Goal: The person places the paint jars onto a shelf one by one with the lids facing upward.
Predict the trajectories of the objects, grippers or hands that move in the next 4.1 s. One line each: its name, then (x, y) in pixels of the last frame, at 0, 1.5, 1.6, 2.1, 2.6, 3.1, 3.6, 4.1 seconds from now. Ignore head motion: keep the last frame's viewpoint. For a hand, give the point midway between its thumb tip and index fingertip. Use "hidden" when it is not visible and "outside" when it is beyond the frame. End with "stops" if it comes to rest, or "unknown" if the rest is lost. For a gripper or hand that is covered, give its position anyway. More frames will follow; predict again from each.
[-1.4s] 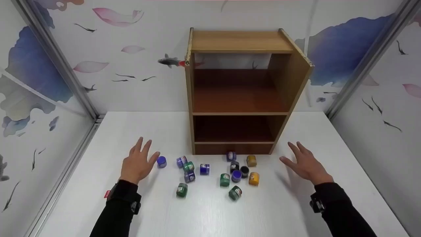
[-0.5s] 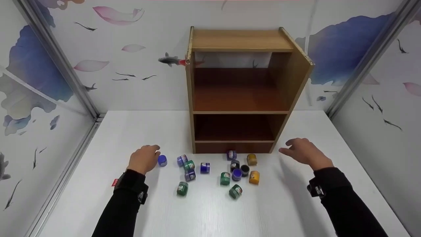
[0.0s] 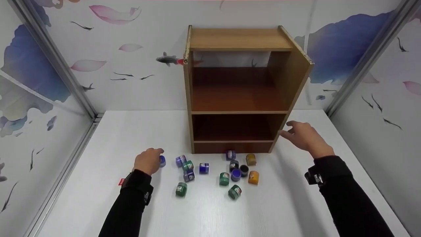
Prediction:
blue paint jar: (162, 161) (167, 163) (168, 164) (168, 163) (166, 160) (165, 159) (165, 159) (172, 158)
left hand: (165, 157) (172, 164) (173, 164) (173, 162) (171, 159) (170, 160) (174, 159) (182, 156)
right hand: (284, 129) (289, 113) stops

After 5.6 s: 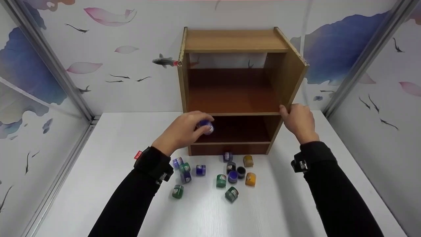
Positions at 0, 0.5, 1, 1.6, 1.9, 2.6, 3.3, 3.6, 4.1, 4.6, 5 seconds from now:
blue paint jar: (207, 128) (207, 112) (206, 104) hidden hidden hidden (198, 99) stops
left hand: (215, 126) (215, 112) (210, 104) (205, 102) (206, 101) (209, 98) (217, 111) (224, 133) (212, 153) (189, 156) (180, 160)

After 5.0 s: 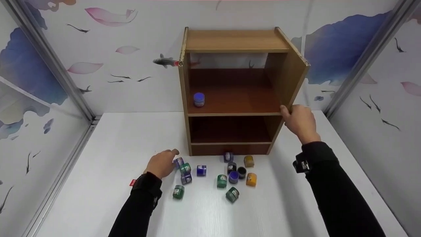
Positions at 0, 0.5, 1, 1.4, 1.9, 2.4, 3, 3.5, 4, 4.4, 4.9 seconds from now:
blue paint jar: (178, 163) (178, 163) (179, 162) (179, 162) (178, 161) (180, 161) (179, 162) (179, 157) (182, 154) (189, 153) (203, 149)
left hand: (181, 160) (181, 161) (182, 161) (182, 162) (182, 159) (185, 160) (185, 159) (184, 154) (187, 149) (195, 149) (210, 146)

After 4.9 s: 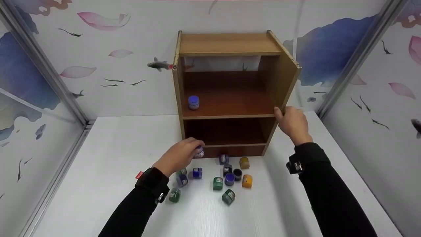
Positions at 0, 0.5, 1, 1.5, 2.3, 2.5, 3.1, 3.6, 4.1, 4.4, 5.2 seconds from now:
blue paint jar: (199, 152) (208, 140) (211, 129) (214, 117) (209, 101) stops
left hand: (205, 149) (214, 136) (218, 125) (220, 113) (213, 100) (213, 100) (214, 100) (213, 97) (214, 100) (222, 110) (213, 142)

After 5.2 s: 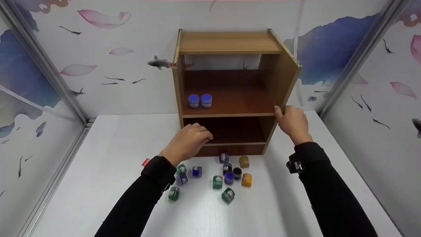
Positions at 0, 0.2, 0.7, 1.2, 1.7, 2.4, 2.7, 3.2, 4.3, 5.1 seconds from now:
green paint jar: (174, 194) (174, 194) (174, 194) (174, 194) (174, 194) (170, 191) (168, 188) (164, 174) (183, 161) (202, 152)
left hand: (213, 141) (199, 148) (180, 172) (180, 187) (180, 191) (178, 191) (176, 187) (172, 175) (190, 162) (207, 151)

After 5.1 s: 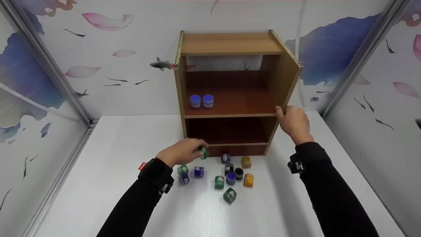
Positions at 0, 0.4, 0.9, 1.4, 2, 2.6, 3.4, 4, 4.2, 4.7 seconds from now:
green paint jar: (204, 152) (209, 145) (216, 134) (222, 111) (222, 100) stops
left hand: (209, 152) (215, 145) (223, 132) (229, 111) (228, 99) (227, 102) (230, 96) (220, 97) (215, 107) (201, 135)

